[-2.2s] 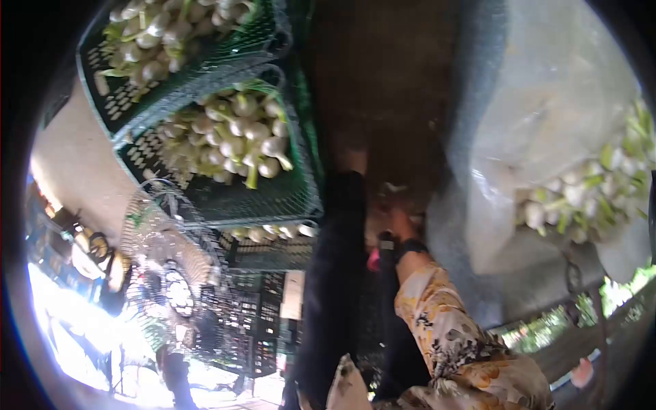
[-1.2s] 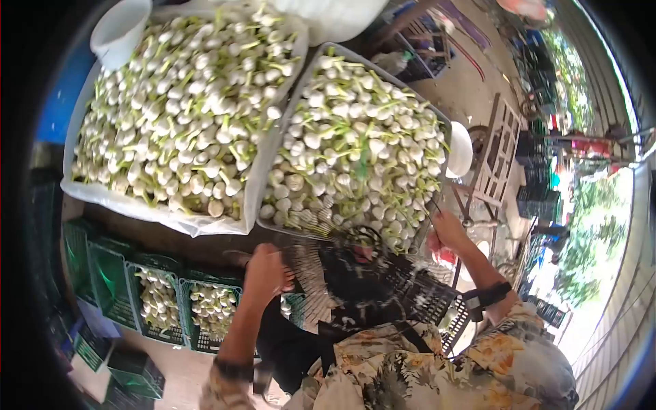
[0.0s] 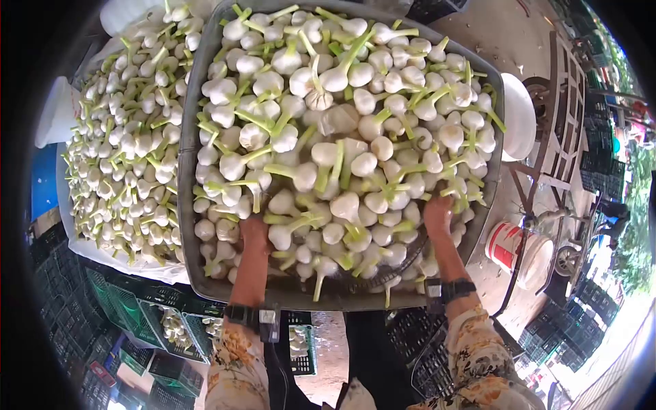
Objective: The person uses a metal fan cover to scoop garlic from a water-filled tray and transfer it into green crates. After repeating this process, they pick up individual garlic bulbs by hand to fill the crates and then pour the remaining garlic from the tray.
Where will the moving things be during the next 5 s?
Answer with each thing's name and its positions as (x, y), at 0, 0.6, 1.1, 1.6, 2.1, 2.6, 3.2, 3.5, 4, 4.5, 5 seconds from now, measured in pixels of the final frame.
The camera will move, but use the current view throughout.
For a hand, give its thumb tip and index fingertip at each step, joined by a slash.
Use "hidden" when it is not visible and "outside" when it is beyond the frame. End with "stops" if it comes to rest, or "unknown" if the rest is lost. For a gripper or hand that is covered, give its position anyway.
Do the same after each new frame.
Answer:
round wire fan cover: (346, 220) (356, 242) (250, 271) (131, 358) (145, 334) (136, 350) (101, 324) (303, 371) (344, 248) (337, 232) (332, 227)
heap of garlic bulbs: (343, 210) (362, 219) (249, 233) (138, 327) (147, 318) (136, 308) stops
heap of garlic bulbs: hidden hidden hidden hidden hidden hidden hidden hidden hidden (332, 190) (319, 201)
left hand: (261, 199)/(263, 196) (248, 255)/(257, 253) (174, 299)/(181, 293) (146, 384)/(147, 379) (157, 364)/(158, 366) (153, 380)/(156, 380) (104, 345)/(107, 340) (180, 343)/(189, 354) (271, 224)/(272, 226) (269, 205)/(264, 204) (267, 207)/(263, 210)
right hand: (428, 200)/(432, 195) (469, 238)/(469, 224) (427, 232)/(449, 202) (99, 308)/(98, 301) (126, 295)/(129, 295) (114, 308)/(118, 305) (79, 284)/(82, 269) (459, 355)/(465, 352) (429, 225)/(431, 225) (420, 219)/(423, 214) (301, 119)/(301, 102)

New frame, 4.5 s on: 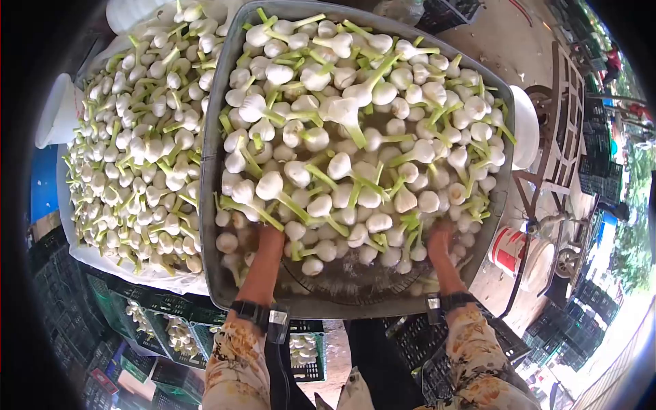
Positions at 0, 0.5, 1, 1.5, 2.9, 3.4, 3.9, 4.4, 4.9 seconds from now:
round wire fan cover: (354, 241) (349, 236) (358, 236) (360, 237) (372, 220) (344, 262) (123, 343) (109, 332) (108, 323)
heap of garlic bulbs: (348, 200) (343, 208) (358, 206) (366, 206) (377, 193) (364, 210) (145, 289) (131, 311) (116, 297)
piece of garlic skin: hidden (330, 127) (306, 153) hidden hidden hidden hidden hidden hidden
left hand: (285, 214)/(279, 213) (283, 216)/(278, 219) (295, 219)/(291, 221) (287, 221)/(285, 224) (270, 232)/(269, 218) (227, 287)/(233, 283) (125, 379)/(127, 372) (123, 365)/(126, 362) (118, 352)/(120, 350)
right hand: (433, 227)/(436, 223) (333, 131)/(333, 114) (318, 136)/(321, 134) (452, 237)/(452, 241) (479, 218)/(475, 223) (484, 251)/(488, 240) (100, 270)/(112, 265) (86, 289)/(90, 289) (92, 285)/(93, 287)

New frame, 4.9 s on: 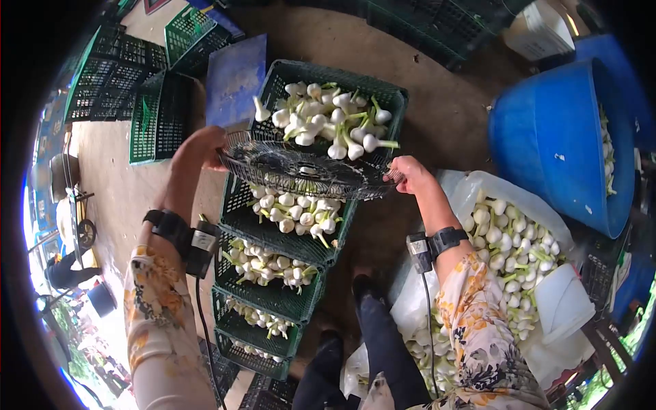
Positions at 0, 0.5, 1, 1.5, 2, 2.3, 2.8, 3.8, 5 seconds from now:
round wire fan cover: (305, 169) (274, 249) (293, 256) (298, 293) (302, 317) (301, 321) (301, 323) (300, 328) (300, 332)
left hand: (226, 140)/(230, 146) (192, 241)/(200, 242) (222, 286)/(226, 281) (280, 348)/(277, 347) (291, 362)/(292, 363) (301, 367)/(303, 366) (301, 371)/(303, 369) (306, 375)/(308, 372) (310, 375)/(312, 373)
right hand: (393, 166)/(390, 168) (374, 215)/(371, 231) (359, 182)/(370, 184) (291, 131)/(283, 119) (315, 130)/(306, 120) (325, 134)/(316, 127) (250, 213)/(254, 209) (234, 189)/(232, 190) (287, 221)/(274, 215)

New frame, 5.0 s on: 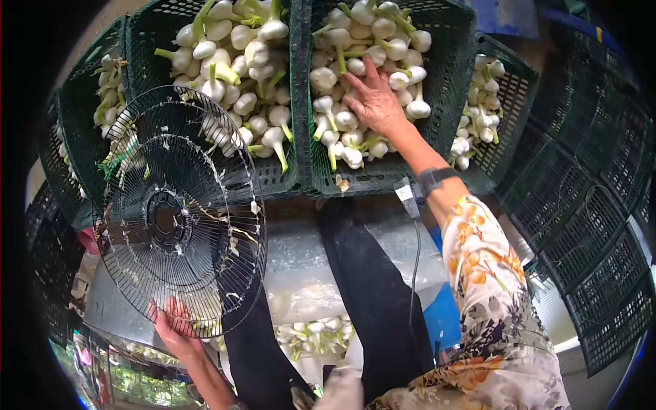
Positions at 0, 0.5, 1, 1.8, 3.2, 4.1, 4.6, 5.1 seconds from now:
round wire fan cover: (164, 218) (162, 221) (149, 232) (142, 239) (148, 273) (138, 275) (165, 253) (102, 328)
left hand: (158, 313)/(152, 300) (151, 313)/(147, 300) (150, 321)/(146, 309) (130, 325)/(129, 315) (144, 368)/(144, 357) (126, 291)/(131, 287) (126, 294)/(129, 289) (144, 376)/(144, 365)
right hand: (347, 99)/(348, 71) (459, 202)/(457, 196) (357, 69)/(365, 41) (219, 118)/(229, 84) unknown

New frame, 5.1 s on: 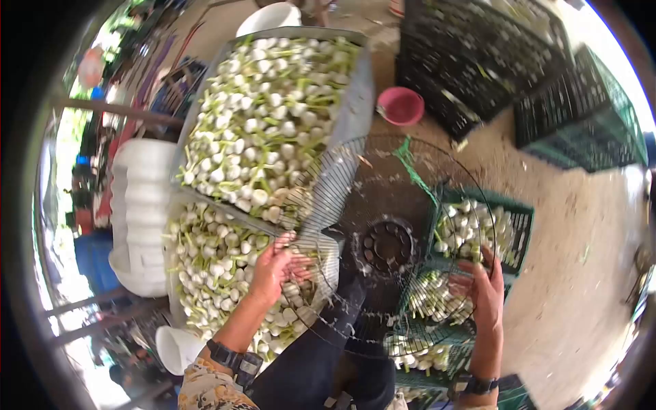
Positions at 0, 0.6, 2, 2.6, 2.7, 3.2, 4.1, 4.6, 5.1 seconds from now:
round wire fan cover: (386, 247) (247, 97) stops
handful of garlic bulbs: hidden hidden (301, 271) (459, 276) (459, 276) hidden hidden hidden hidden
handful of garlic bulbs: hidden hidden hidden hidden hidden hidden (290, 271) (270, 282) (359, 347)
left hand: (287, 248)/(291, 235) (258, 177)/(268, 187) (288, 320)/(293, 303) (476, 319)/(485, 322) (473, 299)/(477, 301) (287, 299)/(290, 306) (289, 292)/(304, 286) (275, 299)/(284, 290) (379, 368)/(388, 353)
right hand: (486, 262)/(482, 246) (288, 101)/(310, 96) (264, 301)/(255, 290) (386, 291)/(382, 288) (371, 269)/(370, 266) (243, 272)/(248, 265) (258, 267)/(275, 268) (245, 277)/(259, 274) (336, 355)/(348, 345)

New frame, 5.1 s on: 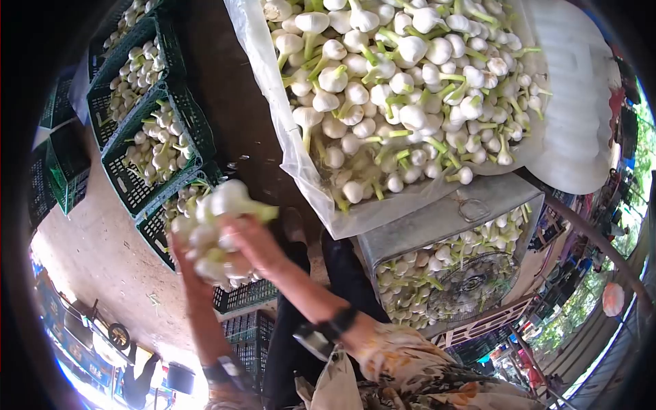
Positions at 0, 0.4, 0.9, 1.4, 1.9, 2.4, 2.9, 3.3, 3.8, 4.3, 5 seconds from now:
handful of garlic bulbs: (220, 234) (196, 220) hidden hidden hidden hidden hidden hidden hidden hidden hidden
handful of garlic bulbs: hidden hidden (373, 165) (378, 155) (420, 178) (192, 229) (202, 217) hidden hidden hidden hidden
handful of garlic bulbs: hidden hidden hidden hidden hidden hidden (383, 157) (385, 154) (411, 169) (205, 231) (206, 212)
left hand: (177, 237)/(187, 223) (322, 165)/(317, 149) (358, 132)/(352, 140) (375, 125)/(367, 129) (409, 154)/(399, 157) (170, 248)/(174, 242) (365, 126)/(345, 125) (376, 130)/(368, 133) (401, 145)/(394, 137) (179, 229)/(186, 217) (364, 124)/(346, 130)
right hand: (227, 221)/(229, 208) (407, 146)/(413, 151) (402, 137)/(396, 144) (398, 129)/(381, 132) (432, 147)/(420, 144) (198, 243)/(209, 207) (413, 133)/(401, 144) (403, 131)/(394, 133) (426, 141)/(413, 142) (196, 221)/(196, 212) (410, 135)/(400, 140)

